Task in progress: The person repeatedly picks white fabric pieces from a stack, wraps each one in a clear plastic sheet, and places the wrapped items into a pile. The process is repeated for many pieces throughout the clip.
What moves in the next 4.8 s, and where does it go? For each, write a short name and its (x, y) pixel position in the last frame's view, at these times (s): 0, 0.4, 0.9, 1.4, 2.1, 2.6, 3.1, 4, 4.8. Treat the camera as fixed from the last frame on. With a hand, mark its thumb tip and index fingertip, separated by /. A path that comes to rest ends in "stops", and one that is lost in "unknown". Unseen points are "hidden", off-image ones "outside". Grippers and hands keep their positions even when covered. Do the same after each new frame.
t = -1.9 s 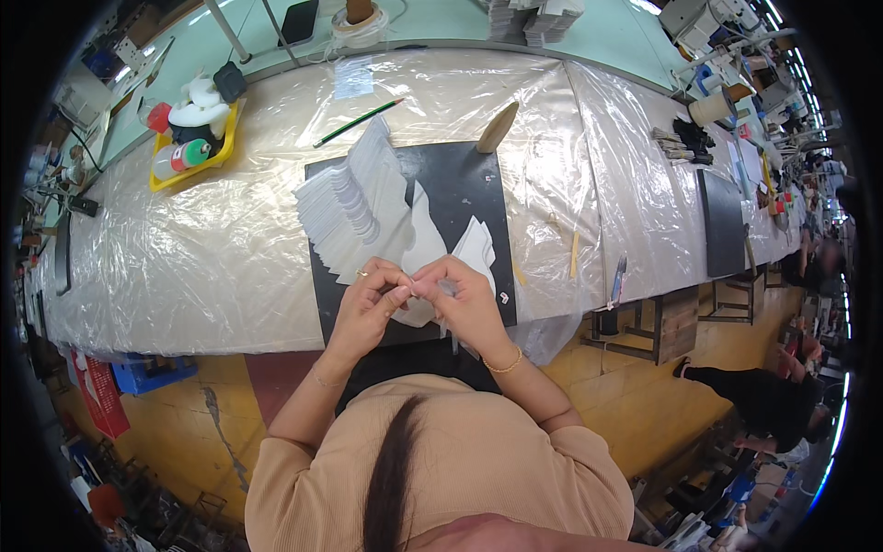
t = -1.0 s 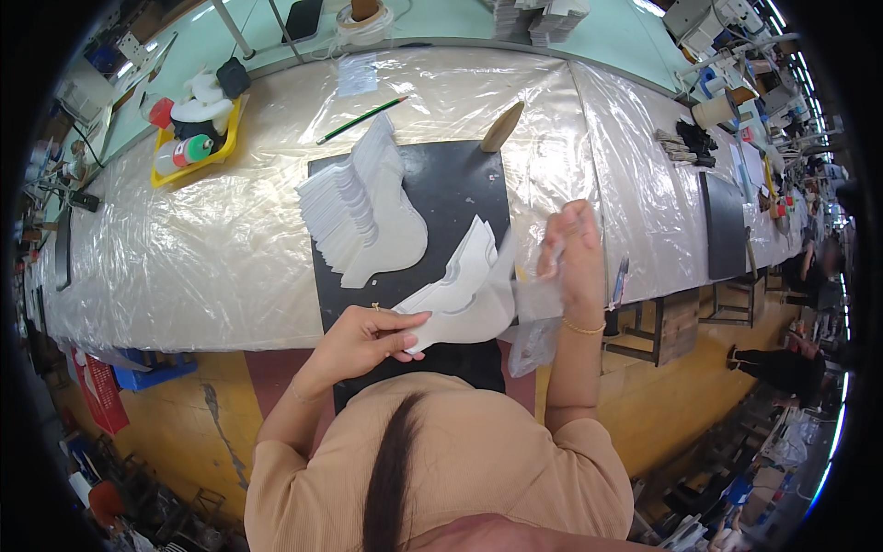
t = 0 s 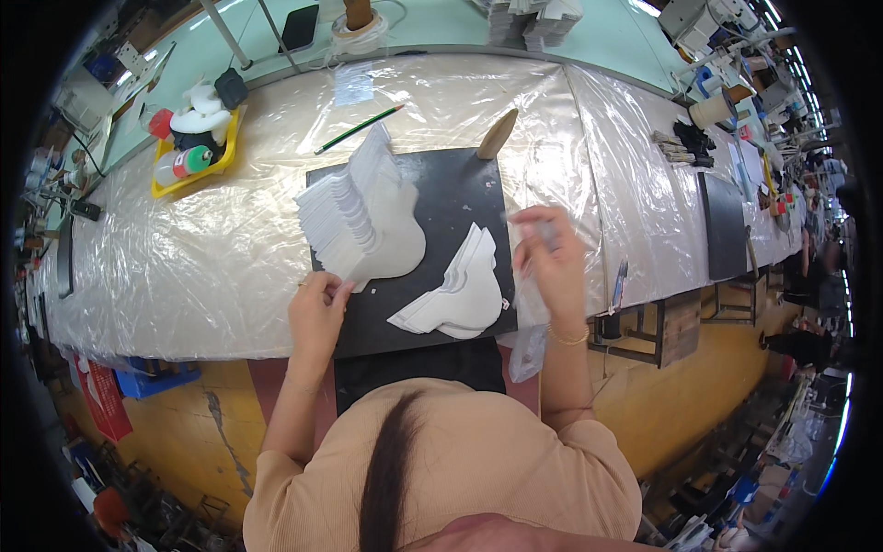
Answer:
white fabric piece: (395, 237) (421, 247) (421, 250) (416, 260) (470, 295) (467, 295) (467, 295) (467, 295) hidden
white fabric piece: hidden (390, 233) (390, 233) (390, 233) (390, 233) (390, 233) (420, 244) (423, 260) (475, 257)
bunch of clear plastic film: (544, 239) (429, 292) (435, 295) (437, 309) (642, 268) (522, 266) (429, 295) (452, 307) (626, 256)
left hand: (350, 286)/(336, 286) (380, 290)/(389, 286) (408, 293)/(415, 289) (401, 306)/(393, 269) (429, 329)/(414, 294) (345, 283)/(333, 272) (386, 283)/(394, 277) (402, 303)/(392, 259) (371, 284)/(344, 260)
right hand: (519, 227)/(519, 220) (403, 303)/(412, 280) (404, 302)/(421, 281) (427, 278)/(431, 282) (691, 234)/(681, 240) (505, 235)/(516, 227) (394, 314)/(412, 279) (454, 253)/(450, 263) (629, 217)/(634, 225)

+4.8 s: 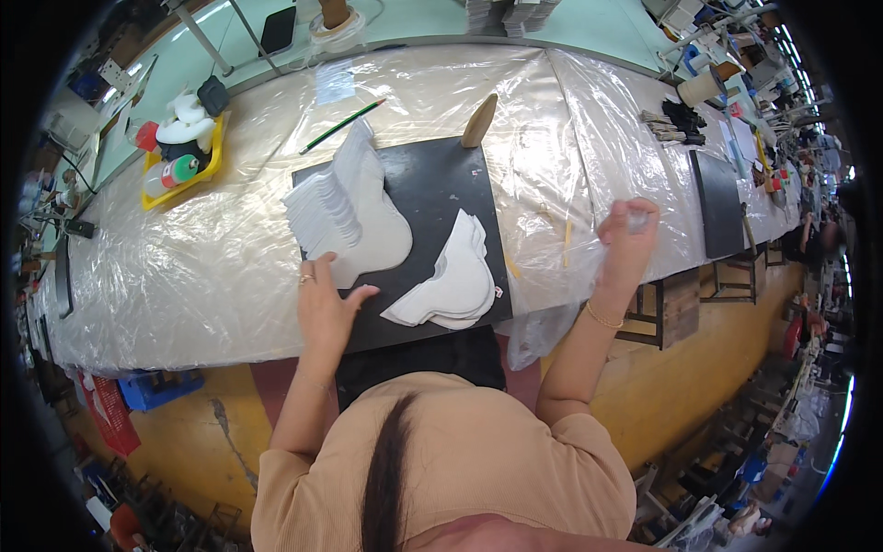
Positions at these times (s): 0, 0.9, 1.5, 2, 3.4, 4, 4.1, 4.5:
white fabric piece: (381, 232) (404, 235) (416, 234) (459, 298) (466, 234) stops
white fabric piece: hidden (372, 228) (372, 228) (372, 228) (404, 234) (405, 237) (402, 238) (400, 244)
bunch of clear plastic film: (618, 237) (422, 284) (428, 299) (524, 277) (402, 295) (415, 293) (416, 291) (425, 288)
left hand: (363, 280)/(334, 257) (379, 277)/(388, 273) (383, 287)/(385, 272) (406, 324)/(417, 301) (352, 281)/(357, 276) (373, 288)/(364, 268) (383, 288)/(373, 265) (395, 288)/(389, 266)
right hand: (618, 197)/(625, 205) (383, 309)/(403, 269) (412, 270)/(418, 266) (545, 199)/(532, 216) (377, 301)/(385, 273) (387, 303)/(397, 271) (390, 307)/(402, 272) (392, 304)/(406, 275)

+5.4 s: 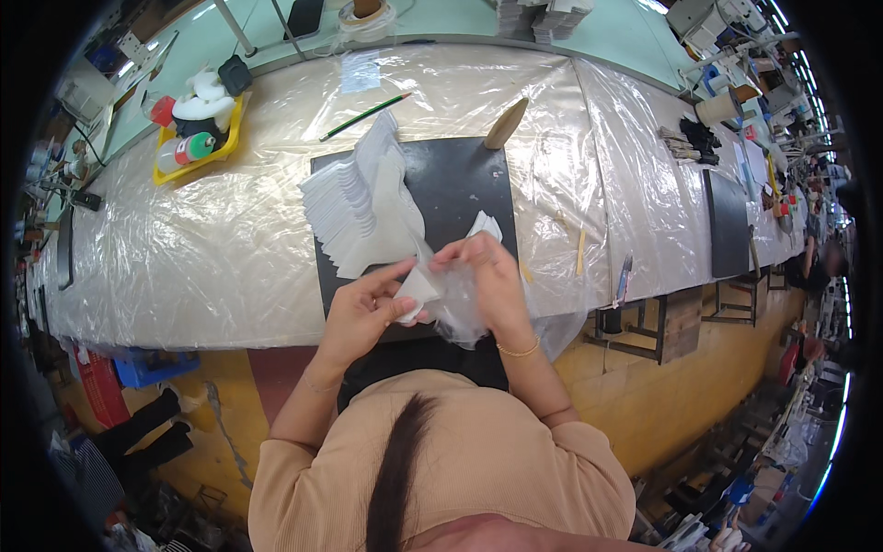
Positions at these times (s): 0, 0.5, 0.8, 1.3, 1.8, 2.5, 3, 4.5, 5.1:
white fabric piece: (421, 276) (427, 293) (448, 287) (445, 282) (433, 262) (444, 258) (441, 275) (441, 307) (480, 289)
bunch of clear plastic film: (458, 302) (587, 277) (491, 312) (494, 321) (459, 307) (476, 297) (472, 288) (522, 305) (596, 274)
left hand: (411, 301)/(410, 257) (400, 320)/(412, 285) (405, 318)/(415, 282) (420, 309)/(416, 269) (425, 294)/(422, 279) (429, 297)/(427, 276) (430, 298)/(428, 259) (419, 311)/(431, 284) (451, 310)/(453, 263)
right hand: (471, 240)/(455, 257) (601, 213)/(595, 214) (449, 308)/(465, 267) (458, 283)/(462, 262) (450, 288)/(446, 271) (444, 287)/(455, 275) (457, 270)/(467, 265) (516, 257)/(533, 258) (629, 232)/(639, 240)

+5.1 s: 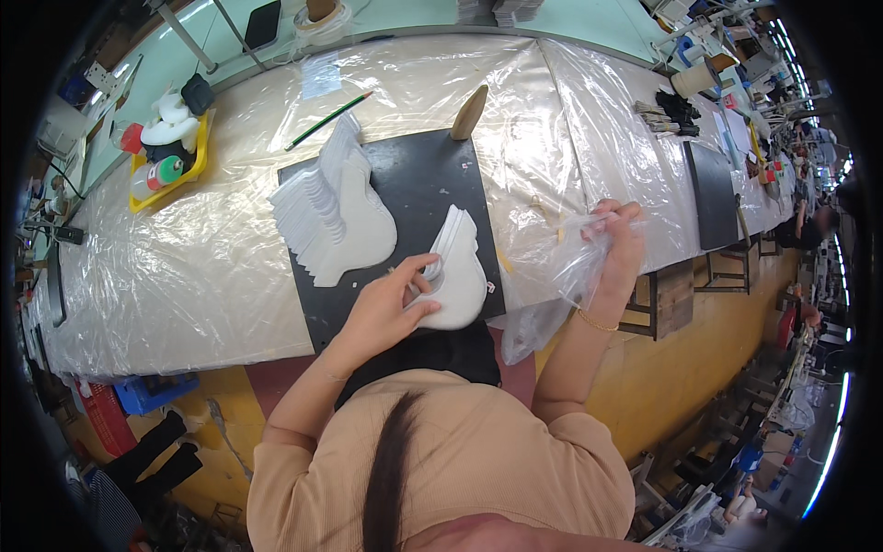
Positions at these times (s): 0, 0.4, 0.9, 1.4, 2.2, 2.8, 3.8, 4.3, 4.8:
white fabric piece: (367, 228) (367, 228) (391, 243) (396, 232) (433, 281) (451, 280) (464, 273) stops
bunch of clear plastic film: (577, 259) (559, 278) (459, 282) (421, 278) (477, 289) (631, 221) (567, 306) hidden hidden
left hand: (431, 309)/(429, 261) (334, 279)/(309, 266) (336, 278)/(337, 278) (385, 272)/(393, 266) (384, 305)/(389, 273) (399, 304)/(407, 285) (336, 280)/(313, 262) (315, 272)/(295, 272) (290, 256)/(289, 246)
right hand: (608, 213)/(619, 221) (571, 212)/(581, 214) (419, 272)/(430, 256) (388, 295)/(407, 264) (496, 205)/(488, 222) (669, 185)/(666, 185) (583, 311)/(591, 308) (496, 272)/(504, 255) (490, 304)/(499, 290)

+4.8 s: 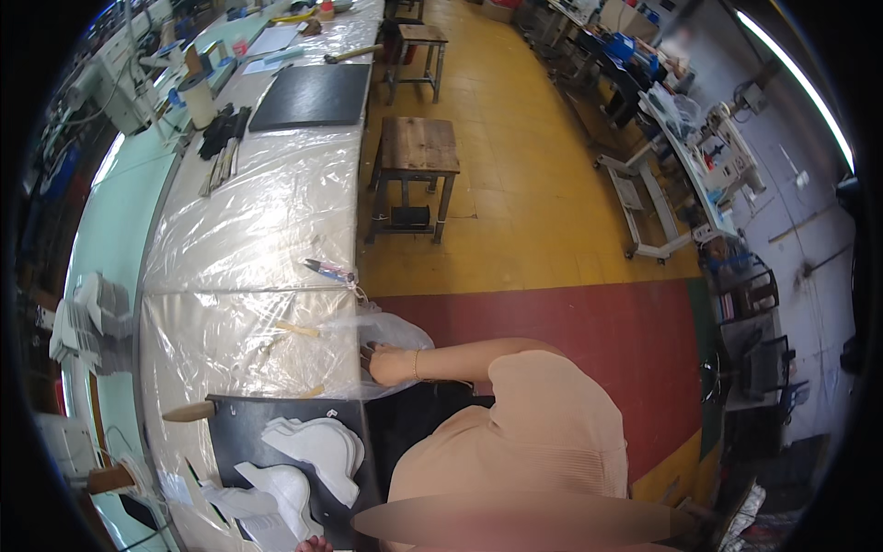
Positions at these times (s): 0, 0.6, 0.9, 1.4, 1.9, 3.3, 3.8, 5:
white fabric piece: (284, 494) (257, 503) (258, 500) (276, 495) (292, 498) (334, 437) (340, 432) (340, 432)
white fabric piece: hidden hidden hidden hidden hidden (281, 498) (281, 498) (267, 477)
clear plastic film: hidden hidden hidden hidden (325, 481) (261, 321) (283, 415) hidden
left hand: (309, 545)/(305, 541) (306, 521)/(297, 514) (306, 510)/(296, 501) (308, 505)/(297, 495) (313, 509)/(300, 498) (346, 489)/(328, 492) (323, 529)/(317, 532) (302, 485)/(302, 483)
right hand: (378, 374)/(367, 362) (307, 523)/(293, 498) (297, 507)/(297, 496) (286, 489)/(289, 483) (265, 474)/(277, 478) (247, 318)/(244, 312) (274, 430)/(273, 429) (295, 490)/(293, 473)

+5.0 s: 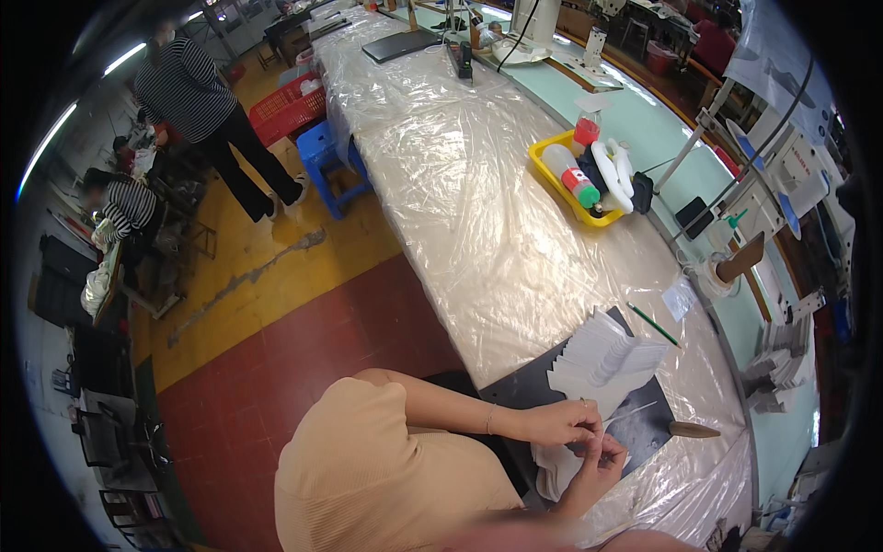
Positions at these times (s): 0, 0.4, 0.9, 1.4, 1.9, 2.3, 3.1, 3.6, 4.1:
white fabric piece: (618, 418) (617, 418) (615, 417) (614, 418) (608, 417) (608, 425) (611, 455) (602, 435) (581, 475)
left hand: (590, 443)/(589, 441) (598, 446)/(593, 447) (594, 442)/(591, 440) (588, 447)/(586, 441) (590, 441)/(589, 436) (584, 447)/(581, 442) (580, 436)/(579, 435) (585, 433)/(596, 421) (573, 453)/(591, 450)
right hand: (596, 436)/(599, 443) (611, 444)/(602, 446) (598, 440)/(593, 444) (595, 447)/(591, 443) (598, 445)/(593, 443) (586, 449)/(587, 450) (643, 465)/(633, 468) (623, 449)/(613, 452) (592, 479)/(618, 485)

